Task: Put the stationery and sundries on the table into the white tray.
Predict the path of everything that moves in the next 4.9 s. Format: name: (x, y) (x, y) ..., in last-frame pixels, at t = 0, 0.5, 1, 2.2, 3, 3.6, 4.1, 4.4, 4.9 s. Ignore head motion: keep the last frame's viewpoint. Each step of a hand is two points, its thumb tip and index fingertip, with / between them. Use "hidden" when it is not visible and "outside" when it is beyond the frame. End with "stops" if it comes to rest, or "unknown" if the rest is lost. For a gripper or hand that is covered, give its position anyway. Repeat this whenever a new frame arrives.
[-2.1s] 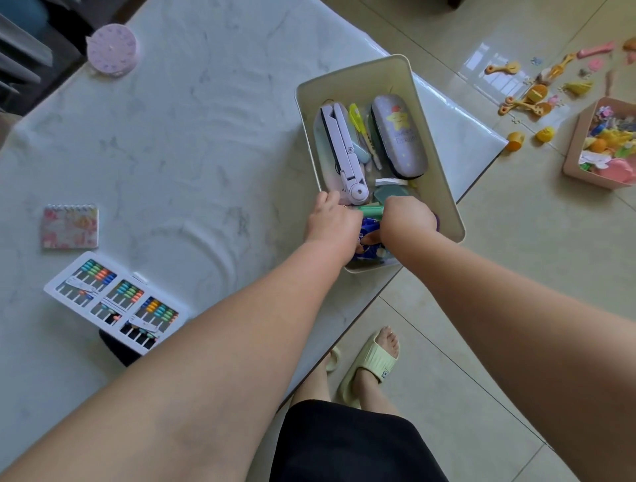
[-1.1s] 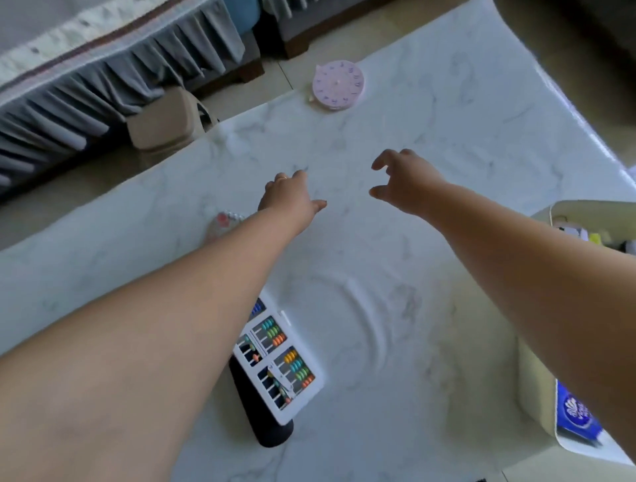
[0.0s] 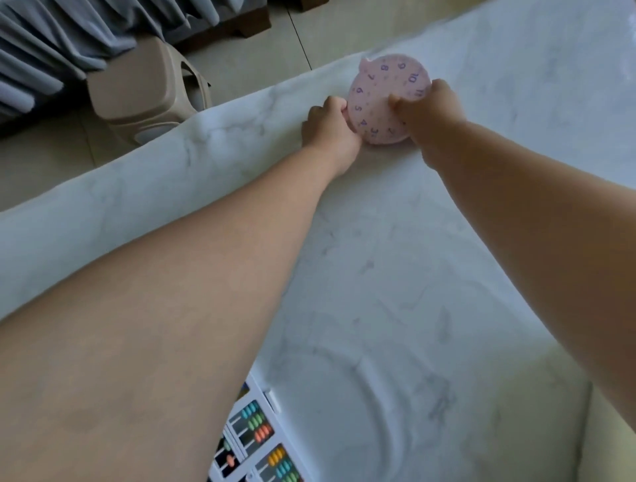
pink round toy clock: (388, 99) (359, 254) (369, 310) outside outside stops
small pink spiral notebook: (200, 269) (200, 269) (234, 265) (558, 408) outside outside stops
white abacus with colored beads: (256, 437) (256, 437) (256, 437) (256, 437) (256, 437) (256, 437) (240, 442) (243, 420) (347, 434)
left hand: (365, 124)/(347, 111) (239, 261)/(229, 234) (250, 291)/(202, 255) (601, 428)/(556, 400) outside outside outside/(200, 451) (214, 468)/(195, 453) outside
right hand: (392, 90)/(413, 88) (357, 255)/(380, 251) (366, 320)/(388, 309) outside outside outside outside/(320, 451) outside/(299, 441) outside/(394, 468)

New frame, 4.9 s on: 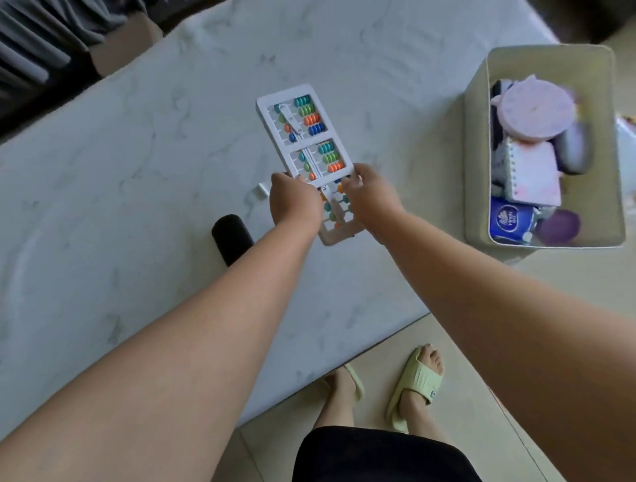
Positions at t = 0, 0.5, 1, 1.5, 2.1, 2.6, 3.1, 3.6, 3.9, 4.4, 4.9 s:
white abacus with colored beads: (314, 163) (568, 133) (588, 149) (583, 160) stops
black and gray glasses case: (234, 241) (234, 241) (234, 241) (234, 241) (249, 246) (244, 248) (301, 215) (507, 169) (547, 166) (551, 93) (596, 107)
small white eraser: (263, 190) (263, 190) (263, 190) (263, 190) (263, 190) (270, 184) (338, 190) (538, 185) (544, 184) (553, 182) (563, 180)
left hand: (291, 174)/(292, 177) (548, 158)/(551, 149) (570, 186)/(577, 159) (407, 188)/(408, 168) (271, 226)/(211, 221) (262, 243)/(211, 221) (309, 202)/(292, 202) (515, 153)/(492, 155) (556, 143)/(521, 146) (539, 106)/(518, 86) (498, 135)/(485, 115)
right hand: (348, 177)/(345, 170) (599, 152)/(608, 135) (595, 186)/(600, 155) (489, 180)/(459, 155) (301, 201)/(298, 185) (274, 182)/(284, 179) (345, 194)/(347, 196) (542, 183)/(543, 184) (572, 170)/(554, 169) (559, 115)/(567, 93) (624, 138)/(626, 106)

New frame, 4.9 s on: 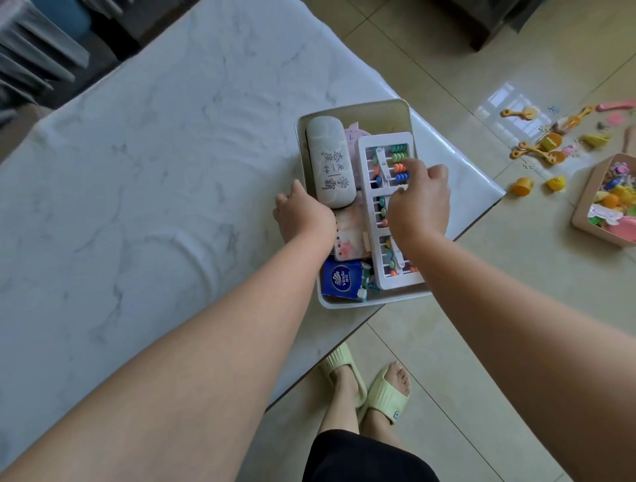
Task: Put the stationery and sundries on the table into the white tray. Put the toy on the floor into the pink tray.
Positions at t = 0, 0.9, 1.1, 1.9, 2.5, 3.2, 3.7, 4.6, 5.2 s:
white rectangular tray: (366, 203) (369, 210) (372, 217) (372, 228) (382, 225) hidden hidden hidden hidden
left hand: (303, 205)/(295, 185) (304, 201)/(319, 182) (308, 197)/(333, 174) (323, 176)/(338, 142) (577, 204)/(576, 161) outside outside outside outside
right hand: (409, 191)/(407, 160) (417, 254)/(420, 240) (409, 275)/(424, 256) (402, 276)/(432, 260) (560, 232)/(584, 232) outside outside outside outside

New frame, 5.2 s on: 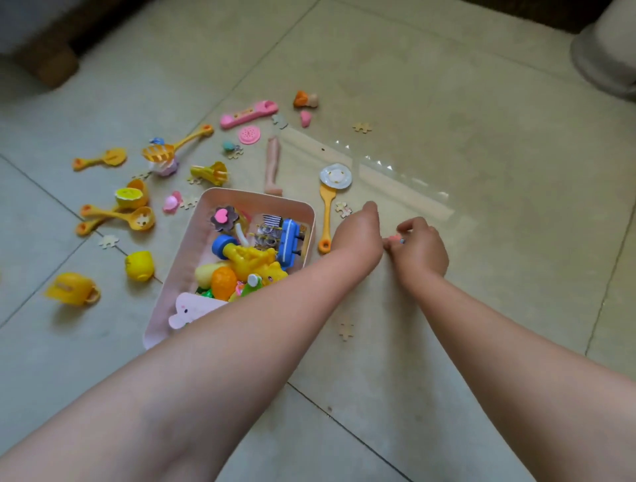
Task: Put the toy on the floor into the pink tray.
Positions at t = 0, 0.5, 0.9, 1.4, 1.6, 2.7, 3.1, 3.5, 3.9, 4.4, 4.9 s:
pink and blue puzzle piece: (397, 240) (271, 223) hidden hidden hidden hidden hidden hidden hidden hidden hidden
small purple toy: (421, 265) (421, 265) (421, 265) (371, 253) (363, 254) hidden hidden hidden hidden hidden hidden
yellow toy spatula: (326, 217) (326, 217) (326, 217) (326, 217) (326, 217) (326, 217) (324, 190) (323, 158) (240, 185) (206, 264) (206, 264)
small white toy plate: (336, 177) (336, 177) (336, 177) (336, 177) (336, 177) (336, 177) (336, 177) (336, 177) (336, 177) (336, 177) (326, 161)
left hand: (372, 231)/(372, 223) (245, 206)/(227, 198) (338, 234)/(336, 224) (344, 341)/(337, 301) (340, 332)/(338, 311) (309, 190)/(304, 181) (312, 204)/(310, 193) (312, 180)/(307, 179) (234, 202)/(209, 201) (204, 209)/(185, 199) (254, 181)/(235, 170)
right hand: (387, 237)/(398, 231) (279, 202)/(280, 204) (369, 242)/(372, 238) (369, 259)/(375, 257) (361, 261)/(367, 259) (340, 204)/(351, 195) (353, 207)/(359, 200) (345, 198)/(347, 195) (267, 195)/(272, 203) (261, 190)/(252, 181) (327, 166)/(332, 152)

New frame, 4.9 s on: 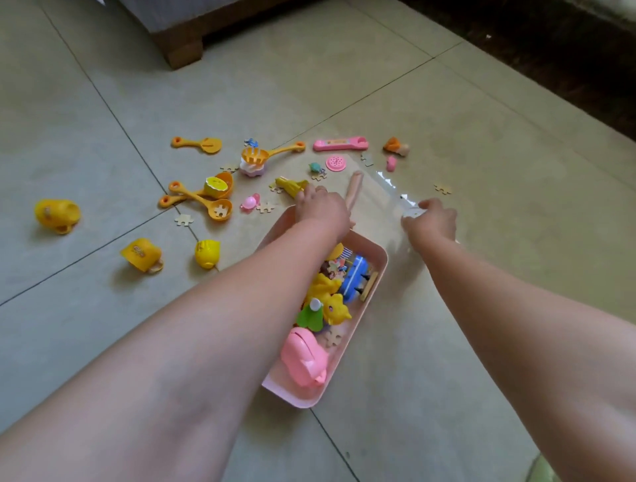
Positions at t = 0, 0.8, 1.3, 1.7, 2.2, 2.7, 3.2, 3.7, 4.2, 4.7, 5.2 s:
pink toy tray: (318, 303) (318, 303) (318, 303) (302, 305) (255, 289) (246, 282) stops
small white toy plate: (414, 214) (414, 205) (325, 241) (257, 265) stops
plastic doll leg: (353, 192) (372, 159) hidden hidden hidden hidden hidden hidden (234, 235) stops
small doll in yellow dress: (291, 186) (291, 186) (291, 186) (291, 186) (291, 186) (291, 186) (289, 196) (286, 209) (287, 250) stops
orange toy ladle: (203, 201) (203, 201) (203, 201) (203, 201) (203, 201) (203, 201) (203, 201) (203, 201) (203, 201) (205, 198) (192, 193)
cream puzzle piece: (265, 207) (265, 207) (265, 207) (265, 207) (265, 207) (265, 207) (265, 207) (265, 207) (265, 207) (265, 207) (277, 198)
left hand: (347, 211)/(330, 195) (364, 187)/(364, 145) (278, 250)/(269, 234) (280, 231)/(257, 221) (252, 224)/(240, 207) (287, 201)/(285, 184) (297, 197)/(302, 186) (285, 218)/(279, 198) (256, 203)/(250, 205) (233, 215)/(217, 201) (223, 203)/(223, 204)
right hand: (414, 218)/(420, 206) (409, 198)/(411, 192) (327, 206)/(324, 225) (337, 227)/(331, 233) (308, 251)/(306, 252) (330, 234)/(323, 219) (326, 221)/(333, 217) (292, 199)/(292, 205) (277, 198)/(279, 214) (268, 211)/(268, 197) (281, 201)/(278, 196)

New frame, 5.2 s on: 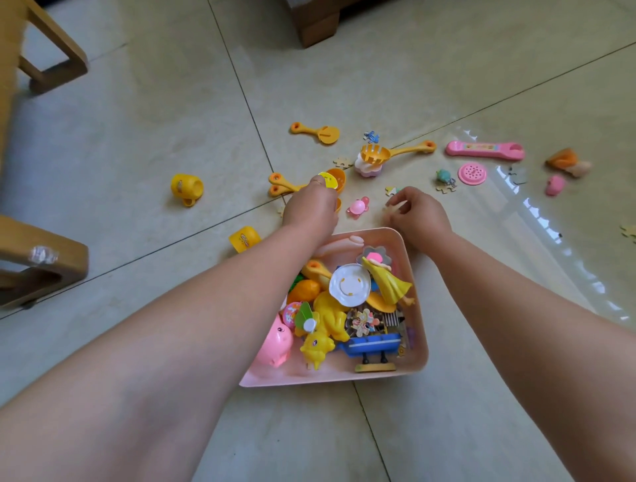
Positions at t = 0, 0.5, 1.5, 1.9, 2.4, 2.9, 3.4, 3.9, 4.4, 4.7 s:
orange toy ladle: (298, 190) (288, 260) (318, 270) stops
cream puzzle piece: (388, 208) (366, 225) hidden hidden hidden hidden hidden hidden hidden hidden
orange puzzle piece: (543, 324) (543, 324) (543, 324) (616, 311) (564, 295) (509, 278) (451, 260) hidden hidden hidden
tan puzzle piece: (628, 232) (628, 232) (628, 232) (628, 232) (583, 248) (528, 263) (423, 213) (378, 250) stops
small round yellow toy: (307, 237) (307, 237) (307, 237) (307, 237) (307, 237) (307, 237) (307, 237) (307, 237) (305, 221) (304, 213)
left hand: (328, 206)/(327, 205) (348, 232)/(343, 235) (475, 321)/(460, 279) (506, 279)/(489, 267) (506, 274)/(497, 263) (492, 277)/(485, 264) (388, 216)/(379, 233) (305, 188)/(299, 195) (311, 213)/(310, 203) (306, 216)/(304, 204)
right hand: (390, 211)/(388, 206) (367, 223)/(364, 220) (569, 271)/(568, 259) (631, 246)/outside (585, 251)/(600, 244) (531, 270)/(532, 263) (433, 217)/(431, 220) (387, 197)/(377, 196) (364, 207)/(362, 185) (360, 222)/(355, 211)

